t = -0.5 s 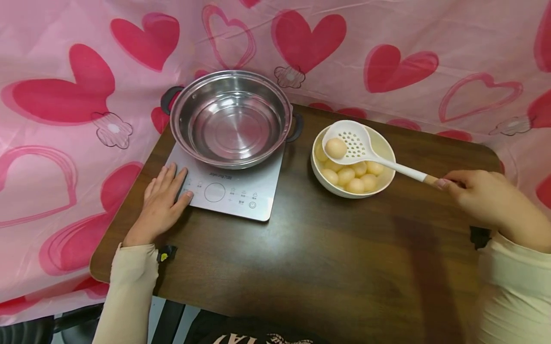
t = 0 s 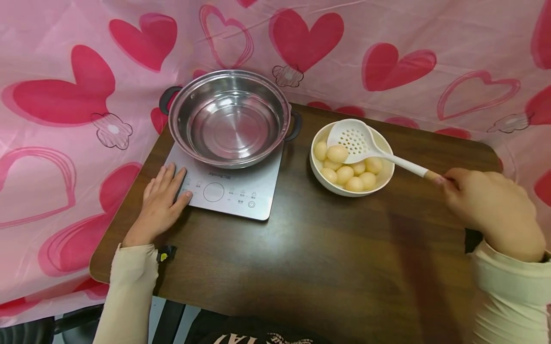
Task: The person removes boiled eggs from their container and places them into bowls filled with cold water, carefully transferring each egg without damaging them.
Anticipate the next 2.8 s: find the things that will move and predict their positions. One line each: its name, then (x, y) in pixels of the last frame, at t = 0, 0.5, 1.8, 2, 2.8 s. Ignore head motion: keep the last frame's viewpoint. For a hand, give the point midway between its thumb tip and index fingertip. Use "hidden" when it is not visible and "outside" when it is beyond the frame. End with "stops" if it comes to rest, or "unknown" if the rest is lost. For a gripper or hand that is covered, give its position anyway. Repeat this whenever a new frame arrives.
white slotted spoon with wooden handle end: (378, 153) (383, 147) (421, 155) (441, 156) hidden
right hand: (442, 182) (451, 181) (470, 217) (475, 221) unknown

